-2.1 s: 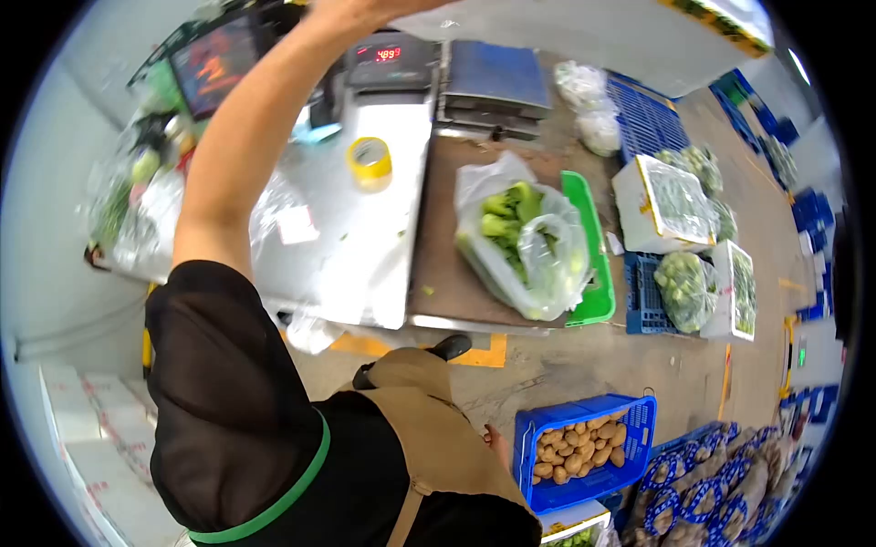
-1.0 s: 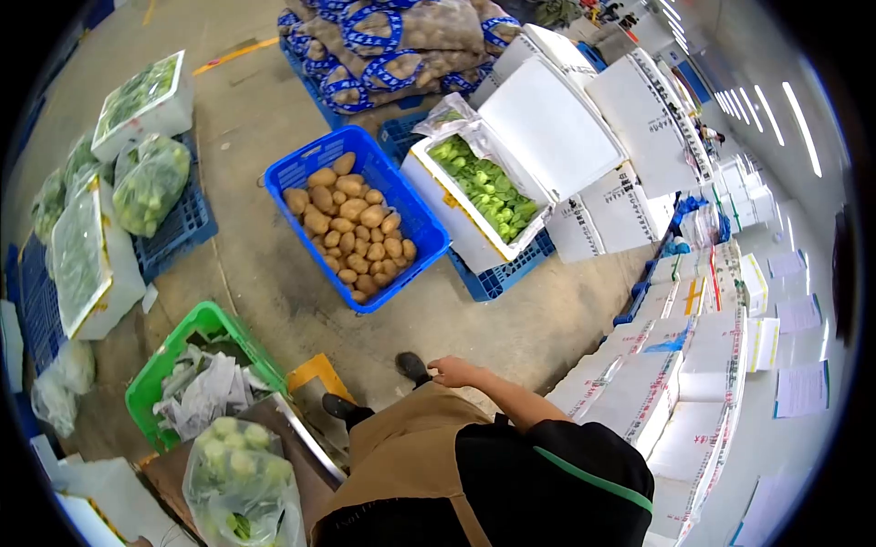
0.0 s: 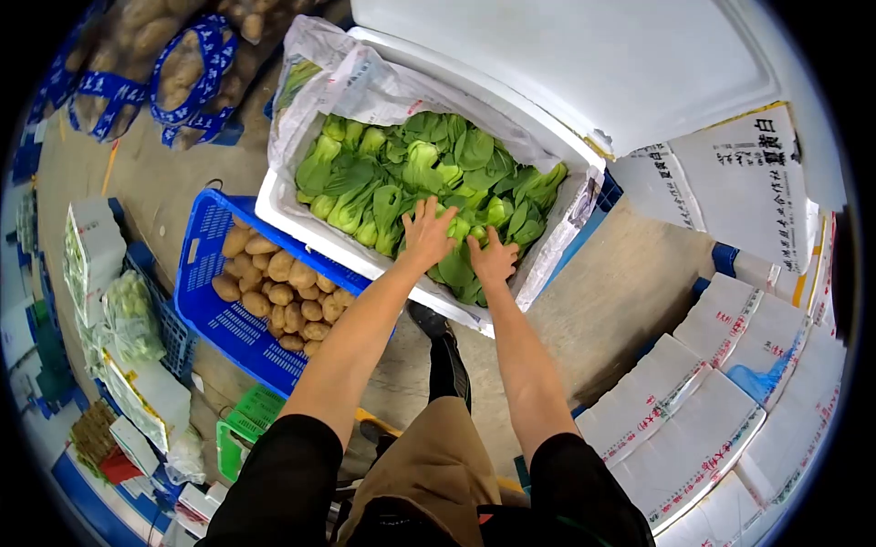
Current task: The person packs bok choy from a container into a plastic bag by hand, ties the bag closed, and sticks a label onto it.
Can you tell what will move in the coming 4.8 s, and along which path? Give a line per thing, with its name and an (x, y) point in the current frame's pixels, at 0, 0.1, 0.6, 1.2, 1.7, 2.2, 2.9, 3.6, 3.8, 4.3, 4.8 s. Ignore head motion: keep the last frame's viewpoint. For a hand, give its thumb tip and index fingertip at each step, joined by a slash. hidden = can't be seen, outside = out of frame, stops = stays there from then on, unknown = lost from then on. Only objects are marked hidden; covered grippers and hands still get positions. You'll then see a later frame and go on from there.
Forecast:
bunch of bok choy: (463, 246) (463, 246) (463, 240) (474, 238) (460, 246) (460, 246) (474, 252) outside outside outside outside
left hand: (450, 243)/(451, 212) (454, 244)/(454, 211) (454, 247)/(448, 211) (454, 237)/(444, 191) (458, 253)/(444, 222) (467, 256)/(447, 227) (460, 275)/(436, 217) outside outside outside outside
right hand: (472, 241)/(493, 229) (471, 242)/(490, 230) (471, 250)/(486, 236) (479, 256)/(515, 232) (468, 267)/(496, 248) (463, 256)/(485, 239) (476, 292)/(517, 222) outside outside outside outside

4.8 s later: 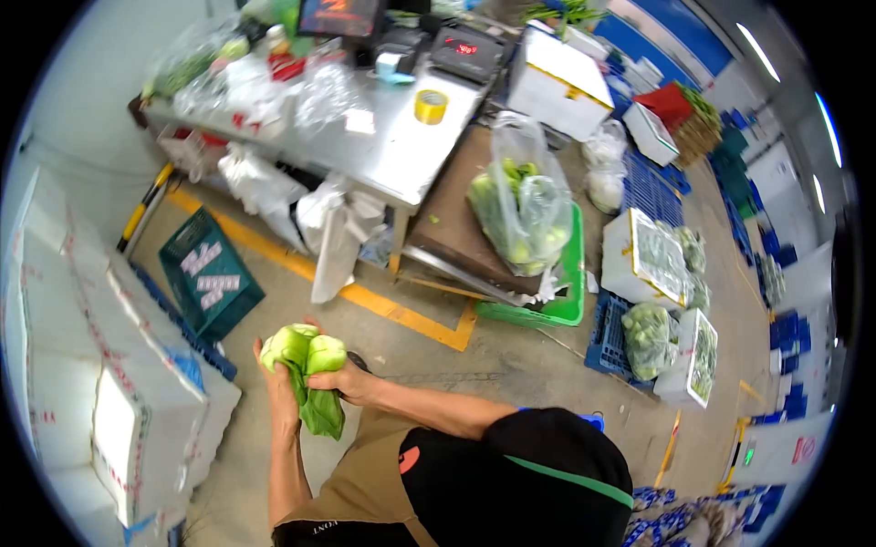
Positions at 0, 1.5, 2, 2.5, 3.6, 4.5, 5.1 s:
bunch of bok choy: (308, 369) (543, 223) (532, 202) (520, 204) (518, 235) hidden hidden
left hand: (281, 370)/(274, 343) (589, 254)/(585, 251) (587, 234)/(581, 234) (586, 245)/(576, 246) (591, 253)/(584, 248) (568, 403)/(569, 403) outside
right hand: (321, 389)/(313, 326) (537, 235)/(527, 236) (523, 213)/(511, 195) (510, 210)/(503, 197) (540, 226)/(540, 221) (501, 447)/(507, 447) outside

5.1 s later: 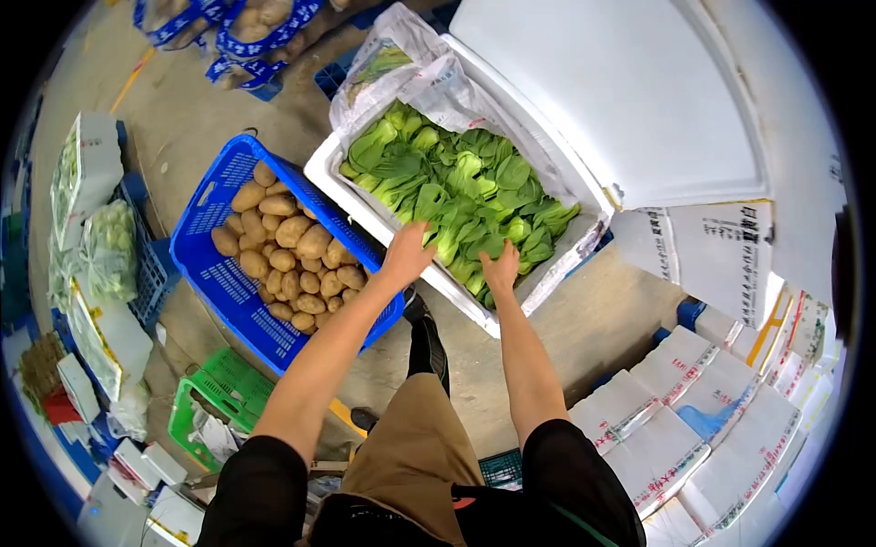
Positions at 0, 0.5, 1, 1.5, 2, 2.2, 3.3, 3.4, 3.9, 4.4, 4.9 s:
bunch of bok choy: (463, 246) (467, 238) (465, 239) (473, 243) (467, 242) (466, 244) (497, 250) (511, 253) (419, 340) outside outside
left hand: (433, 249)/(424, 230) (447, 234)/(422, 215) (446, 232)/(424, 212) (463, 246)/(448, 233) (455, 245)/(444, 239) (454, 248)/(449, 240) (494, 280)/(485, 254) (507, 290)/(493, 259) (442, 345)/(429, 312) outside outside
right hand: (483, 254)/(506, 242) (480, 255)/(505, 260) (488, 256)/(508, 258) (498, 257)/(515, 263) (481, 258)/(494, 266) (485, 258)/(491, 264) (507, 266)/(507, 257) (519, 268)/(517, 260) unknown

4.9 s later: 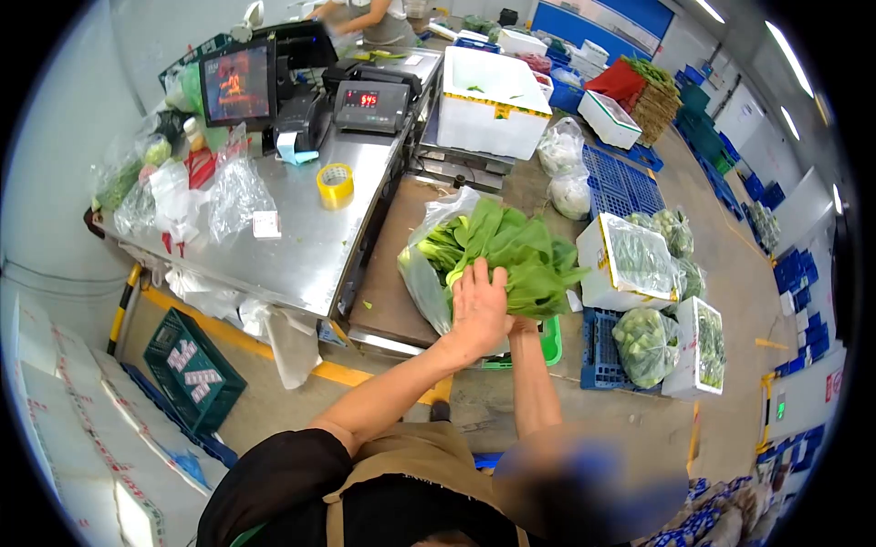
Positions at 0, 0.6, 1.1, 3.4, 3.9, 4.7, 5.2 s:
translucent plastic bag: (435, 267) (435, 267) (466, 266) stops
bunch of bok choy: (517, 260) (450, 269) (465, 263) hidden hidden hidden (466, 265)
left hand: (508, 311)/(502, 272) (462, 283)/(442, 284) (456, 223)/(444, 210) (564, 278)/(558, 255) (630, 514)/(639, 493) (586, 464)/(589, 457) (517, 499)/(527, 491)

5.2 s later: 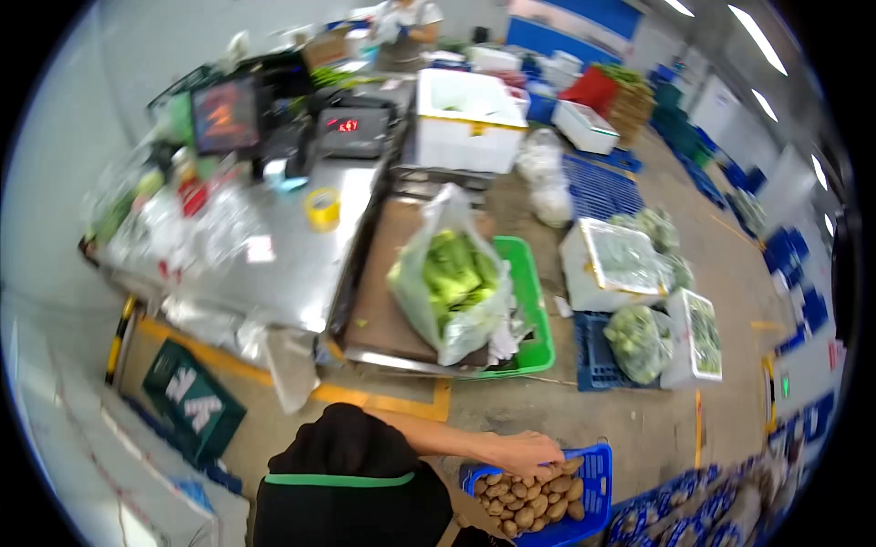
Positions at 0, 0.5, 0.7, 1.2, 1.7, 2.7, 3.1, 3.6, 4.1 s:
left hand: (547, 475)/(554, 467) (550, 461)/(557, 455) (541, 481)/(550, 475) outside/(567, 546) outside outside outside outside (541, 498)/(551, 487)
right hand: (612, 496)/(623, 492) outside outside outside outside outside outside outside outside/(595, 538)

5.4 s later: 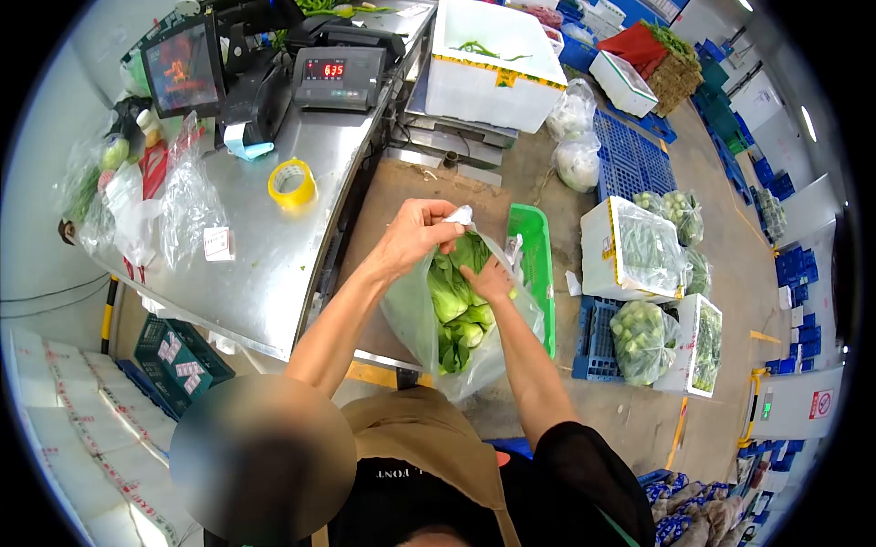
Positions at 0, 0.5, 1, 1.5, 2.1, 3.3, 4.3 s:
translucent plastic bag: (458, 312) (458, 299) (460, 282) stops
left hand: (463, 231)/(468, 230) (444, 240)/(446, 230) (430, 363)/(434, 336) outside outside outside outside
right hand: (462, 269)/(491, 252) (473, 283)/(501, 263) (444, 505)/(457, 500) outside outside outside outside

